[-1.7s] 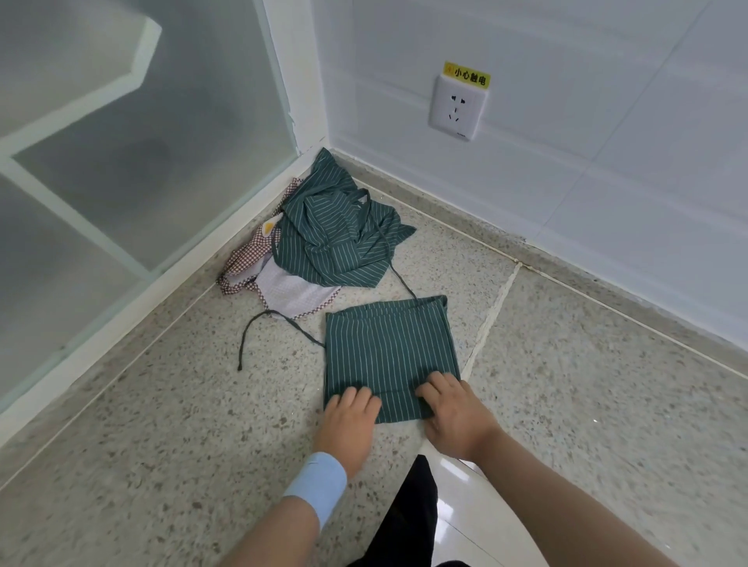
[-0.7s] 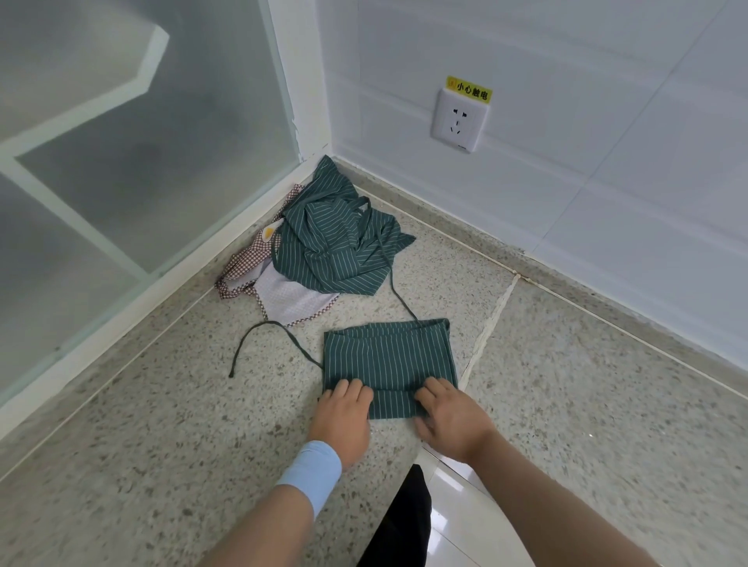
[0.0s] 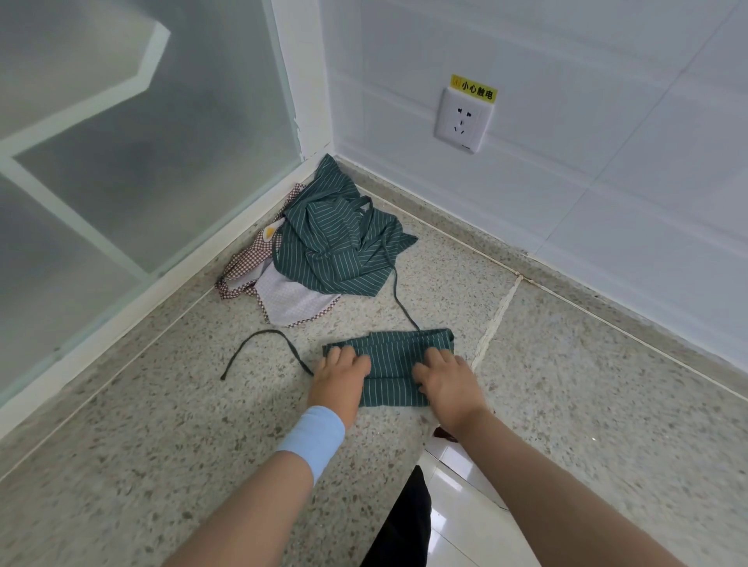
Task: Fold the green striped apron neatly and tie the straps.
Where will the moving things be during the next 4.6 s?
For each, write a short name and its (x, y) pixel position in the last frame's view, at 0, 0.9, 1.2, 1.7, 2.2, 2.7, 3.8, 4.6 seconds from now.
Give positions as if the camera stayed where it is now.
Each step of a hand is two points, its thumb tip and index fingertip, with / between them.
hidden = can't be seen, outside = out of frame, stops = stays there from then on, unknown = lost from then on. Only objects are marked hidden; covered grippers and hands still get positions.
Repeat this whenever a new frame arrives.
green striped apron: (389, 368) (390, 379) (390, 376) (383, 361) (391, 363) (397, 357) (392, 305) (401, 366)
left hand: (346, 382)/(363, 372) (347, 380)/(362, 367) (347, 387)/(362, 379) (364, 372)/(373, 352) (392, 365)/(392, 359) (403, 372)/(388, 315) (406, 357)/(384, 289) (398, 324)/(405, 293)
right hand: (435, 384)/(423, 374) (431, 378)/(429, 367) (427, 392)/(419, 373) (409, 357)/(415, 350) (409, 383)/(400, 331) (419, 337)/(406, 333) (442, 331)/(433, 343) (361, 294)/(364, 289)

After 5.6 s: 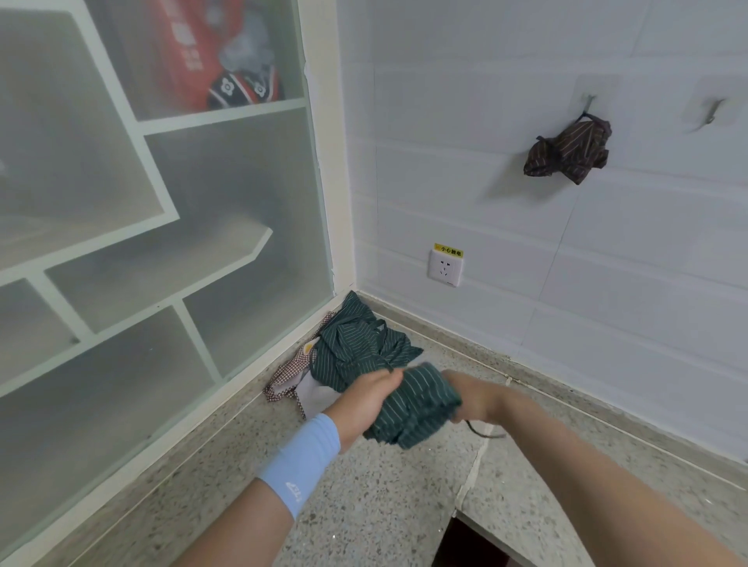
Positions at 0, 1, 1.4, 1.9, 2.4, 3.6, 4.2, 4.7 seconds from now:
green striped apron: (413, 403) (371, 378) (401, 382) (382, 433) (379, 478) (390, 493) stops
left hand: (399, 367)/(417, 387) (340, 358)/(350, 382) (383, 375)/(393, 358) (366, 418)/(375, 426) (372, 460)/(376, 463) (381, 471)/(385, 455) (383, 477)/(384, 483) (372, 479)/(379, 483)
right hand: (428, 413)/(427, 418) (395, 383)/(398, 396) (428, 390)/(409, 394) (385, 414)/(383, 408) (383, 462)/(380, 457) (392, 472)/(389, 483) (388, 483)/(388, 492) (389, 479)/(385, 487)

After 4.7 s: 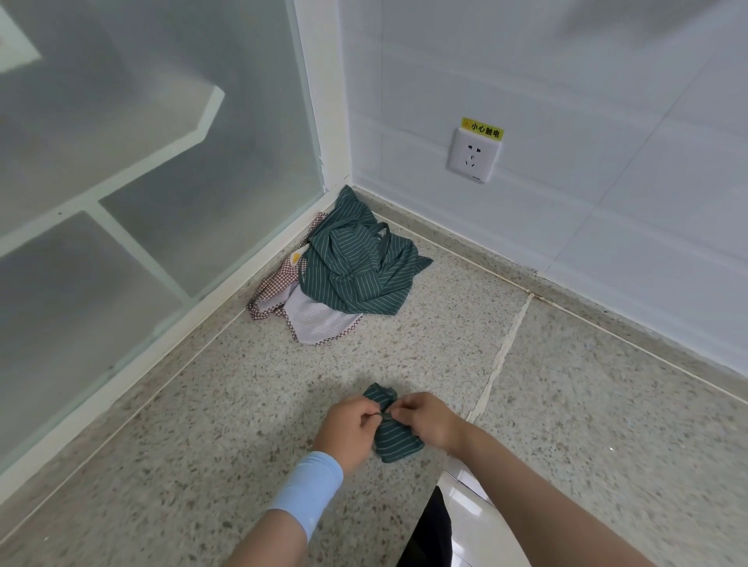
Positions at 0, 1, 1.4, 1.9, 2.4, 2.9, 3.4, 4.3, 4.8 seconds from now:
green striped apron: (393, 427) (380, 400) (383, 402) (389, 396) (389, 413) (379, 411) (379, 424) (380, 408) (378, 427)
left hand: (373, 414)/(382, 418) (350, 393)/(334, 414) (362, 411)/(364, 426) (381, 394)/(365, 414) (381, 398)/(377, 410) (383, 397)/(378, 405) (374, 412)/(375, 405) (374, 398)/(379, 408) (378, 401)/(382, 410)
right hand: (393, 413)/(389, 423) (400, 394)/(397, 402) (396, 391)/(407, 404) (396, 384)/(401, 394) (391, 402)/(395, 404) (388, 409)/(384, 404) (385, 400)/(387, 405) (395, 408)/(388, 401) (399, 414)/(414, 430)

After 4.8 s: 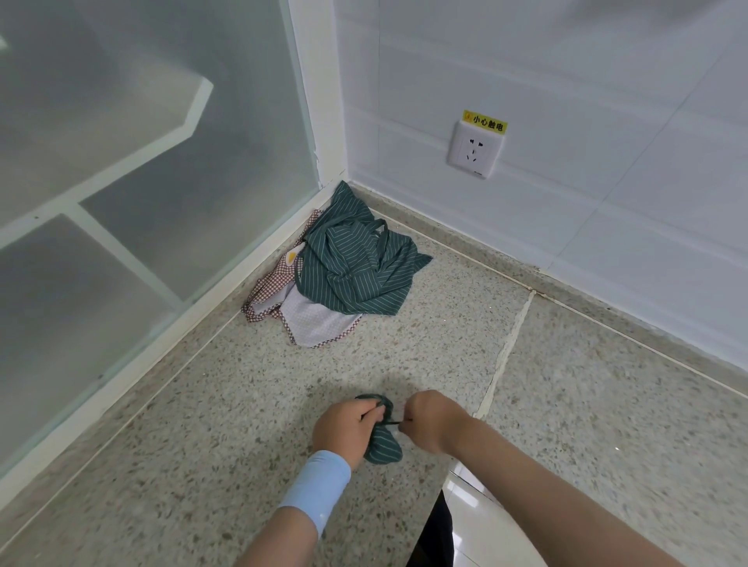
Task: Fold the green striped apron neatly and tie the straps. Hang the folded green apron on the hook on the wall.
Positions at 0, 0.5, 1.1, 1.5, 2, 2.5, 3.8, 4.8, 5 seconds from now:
green striped apron: (381, 433) (383, 439) (386, 424) (381, 431) (380, 435) (377, 431) (356, 460) (608, 325) (703, 248)
left hand: (380, 406)/(385, 415) (381, 418)/(387, 415) (378, 404)/(378, 418) (377, 407)/(377, 422) (369, 422)/(370, 444) (341, 415)/(362, 418) (370, 474)/(334, 460) (638, 320)/(628, 305) outside
right hand: (402, 419)/(418, 435) (388, 408)/(389, 412) (389, 411)/(388, 381) (388, 416)/(392, 421) (386, 415)/(403, 436) (392, 405)/(399, 423) (387, 457)/(363, 423) (709, 297)/(702, 323) outside

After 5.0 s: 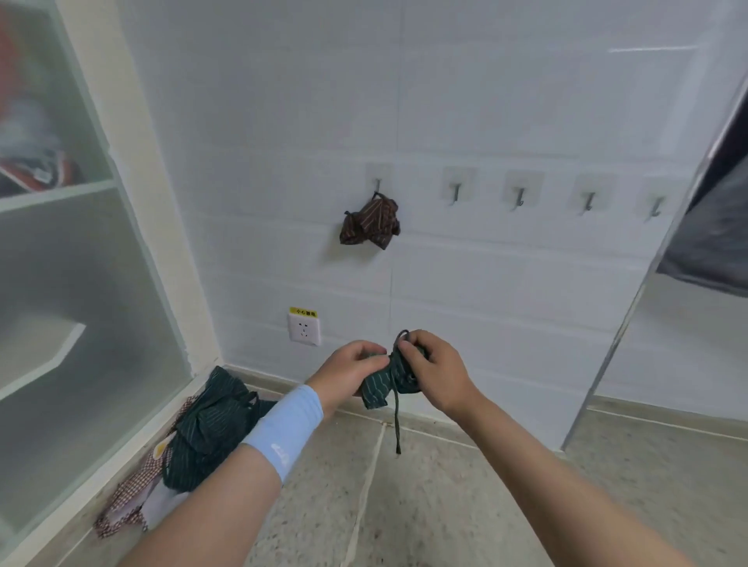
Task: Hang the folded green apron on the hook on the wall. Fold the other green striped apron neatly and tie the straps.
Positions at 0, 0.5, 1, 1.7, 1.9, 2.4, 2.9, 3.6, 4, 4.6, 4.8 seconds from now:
green striped apron: (392, 376) (425, 246) (449, 239) (447, 244) (439, 243) (450, 248) stops
green striped apron: (210, 427) (210, 427) (210, 427) (210, 427) (210, 427) (210, 427) (217, 423) (238, 463) (230, 481) (232, 553) outside
red checkered apron: (140, 493) (140, 493) (140, 493) (140, 493) (140, 493) (140, 493) (140, 493) (157, 520) (141, 525) (133, 537) (133, 537)
left hand: (385, 359)/(387, 354) (422, 215)/(425, 223) (444, 204)/(448, 214) (437, 234)/(436, 214) (418, 241)/(422, 228) (261, 391)/(267, 391) (212, 482)/(207, 463) (227, 484)/(228, 484) (195, 480)/(212, 473) (217, 501)/(220, 484) (186, 544)/(197, 504)
right hand: (403, 345)/(404, 361) (433, 208)/(430, 221) (467, 202)/(460, 220) (460, 231)/(475, 215) (443, 247)/(448, 232) (279, 396)/(275, 398) (224, 474)/(220, 449) (262, 475)/(262, 465) (277, 463)/(268, 463) (261, 511)/(276, 495) (252, 537)/(263, 520)

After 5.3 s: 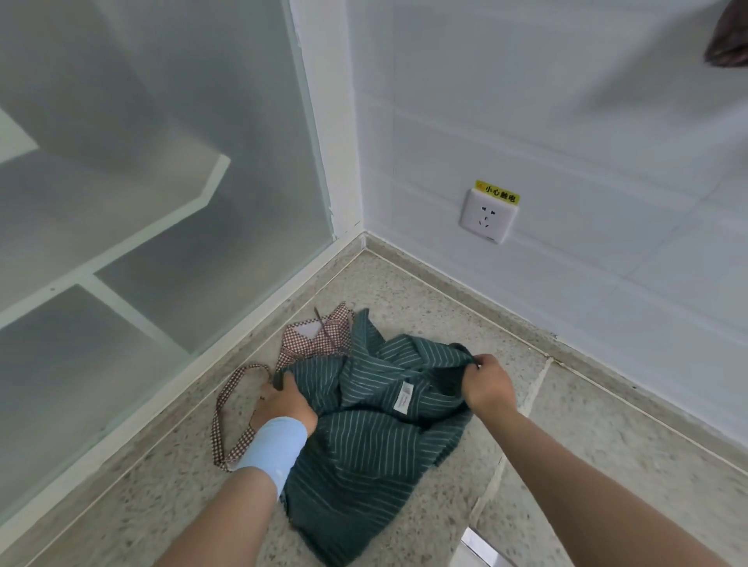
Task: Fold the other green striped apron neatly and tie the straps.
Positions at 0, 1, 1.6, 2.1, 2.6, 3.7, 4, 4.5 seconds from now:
green striped apron: (368, 427) (380, 441) (381, 532) (385, 519) (384, 471) (400, 434) (391, 418) (395, 483)
left hand: (304, 413)/(286, 372) (340, 325)/(352, 323) (393, 390)/(416, 387) (405, 328)/(378, 267) (330, 503)/(330, 497) (327, 463)/(335, 419) (313, 354)/(319, 361) (237, 336)/(273, 356)
right hand: (476, 363)/(474, 360) (425, 329)/(423, 340) (418, 369)/(383, 302) (470, 318)/(482, 251) (355, 555)/(353, 493) (404, 390)/(386, 396) (450, 344)/(439, 355) (538, 315)/(528, 347)

